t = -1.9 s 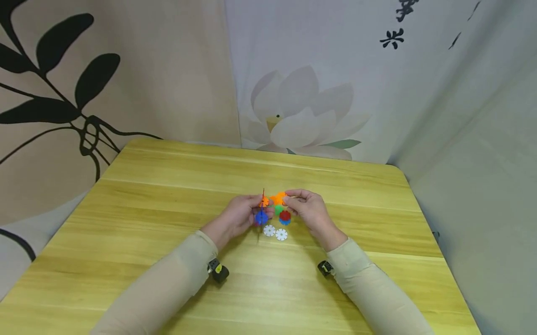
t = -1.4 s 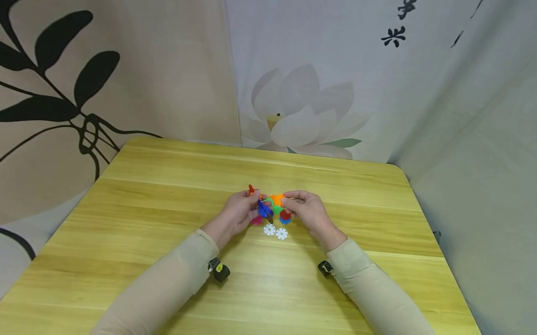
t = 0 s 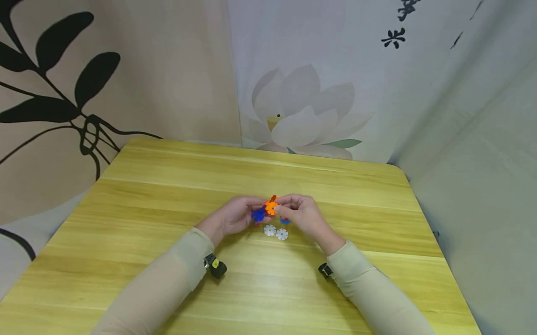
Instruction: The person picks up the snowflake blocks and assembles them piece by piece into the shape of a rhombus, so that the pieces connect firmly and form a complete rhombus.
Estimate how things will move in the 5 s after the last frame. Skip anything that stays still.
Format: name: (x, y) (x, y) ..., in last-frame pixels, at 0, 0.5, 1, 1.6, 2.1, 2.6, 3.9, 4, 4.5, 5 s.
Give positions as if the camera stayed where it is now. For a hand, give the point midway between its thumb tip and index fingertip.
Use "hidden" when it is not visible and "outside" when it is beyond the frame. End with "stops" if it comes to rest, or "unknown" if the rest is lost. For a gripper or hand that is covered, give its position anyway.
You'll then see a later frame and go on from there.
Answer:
multicolored snowflake block chain: (263, 210) (263, 208) (263, 209) (262, 210) (263, 212) (263, 219) stops
orange snowflake block: (271, 208) (280, 200) (280, 201) (285, 198) (283, 197) (280, 204) (282, 206) (282, 206) stops
left hand: (264, 203) (262, 200) (264, 202) (263, 202) (267, 204) (272, 211) stops
right hand: (269, 207) (278, 199) (278, 199) (281, 195) (280, 195) (278, 201) (279, 197) (281, 198) (278, 205) (275, 204)

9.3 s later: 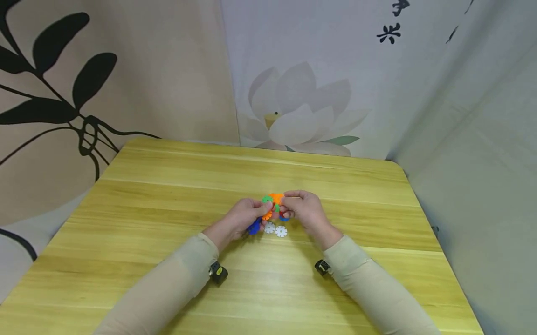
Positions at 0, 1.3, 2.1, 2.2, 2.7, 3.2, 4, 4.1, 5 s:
multicolored snowflake block chain: (263, 220) (261, 220) (260, 212) (261, 212) (259, 208) (261, 210) stops
orange snowflake block: (279, 198) (274, 198) (270, 192) (269, 192) (265, 189) (269, 192) (271, 196) stops
red snowflake block: hidden hidden (287, 214) (283, 212) (275, 199) stops
left hand: (268, 207) (267, 207) (262, 196) (262, 195) (258, 191) (264, 193) stops
right hand: (277, 198) (272, 197) (279, 216) (278, 213) (274, 201) stops

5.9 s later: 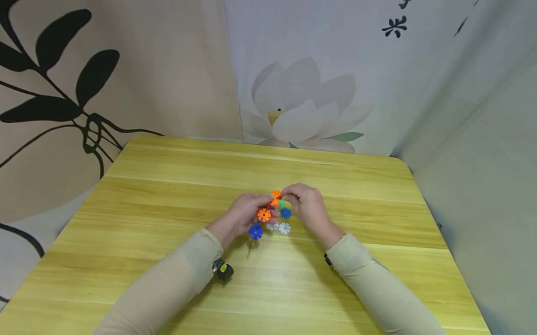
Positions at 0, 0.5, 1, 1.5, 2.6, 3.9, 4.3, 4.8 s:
orange snowflake block: (275, 201) (271, 203) (266, 202) (265, 202) (270, 209) (263, 199) stops
red snowflake block: (281, 196) (276, 196) (273, 196) (272, 197) (277, 203) (267, 193) stops
light blue snowflake block: (286, 213) (286, 213) (287, 212) (294, 197) (284, 201) (272, 188) stops
white snowflake block: (284, 229) (284, 229) hidden hidden hidden hidden (285, 232) (303, 214)
left hand: (271, 200) (270, 197) (266, 196) (264, 196) (273, 201) (263, 191) stops
right hand: (277, 195) (275, 192) (278, 213) (286, 199) (279, 198) (275, 225) (277, 234) (296, 213)

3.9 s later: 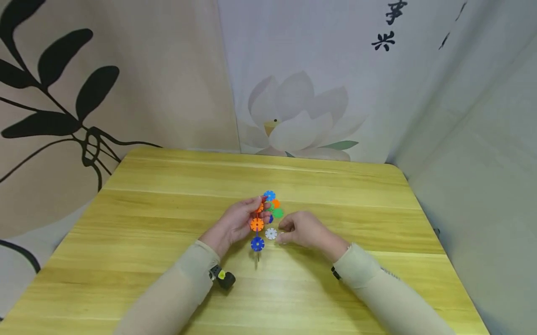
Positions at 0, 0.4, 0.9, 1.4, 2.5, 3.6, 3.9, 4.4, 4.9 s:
multicolored snowflake block chain: (257, 224) (257, 225) (257, 226) (264, 225) (266, 234) (264, 237) (262, 238) (260, 243) (257, 241)
orange snowflake block: (261, 207) (260, 207) (262, 209) (271, 208) (268, 217) (266, 219) (264, 221) (261, 225) (256, 223)
red snowflake block: (264, 201) (264, 201) (267, 202) (276, 202) (275, 210) hidden hidden hidden hidden
light blue snowflake block: (269, 196) (270, 196) (272, 198) (283, 198) (282, 206) (279, 209) (278, 211) (275, 215) (269, 211)
white snowflake block: hidden (283, 240) (301, 222) (300, 195) (289, 200) (285, 204) (283, 205) (280, 208) (274, 203)
left hand: (260, 199) (259, 199) (262, 199) (273, 198) (276, 203) (274, 207) (273, 207) (274, 209) (267, 204)
right hand: (273, 233) (276, 242) (293, 221) (295, 193) (284, 199) (281, 203) (278, 205) (273, 204) (269, 214)

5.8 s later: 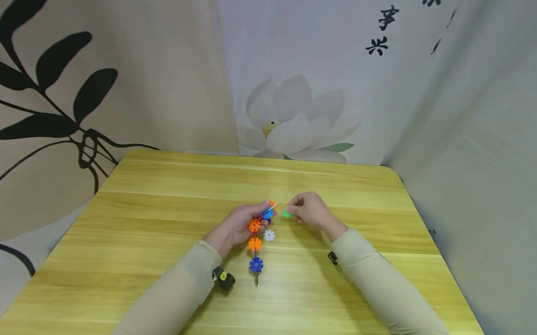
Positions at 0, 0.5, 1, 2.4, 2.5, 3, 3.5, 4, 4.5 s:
green snowflake block: (286, 214) (283, 202) (282, 206) (277, 208) stops
right hand: (281, 210) (281, 198) (279, 204) (277, 204) (277, 204) (271, 200) (268, 209) (271, 212) (267, 215)

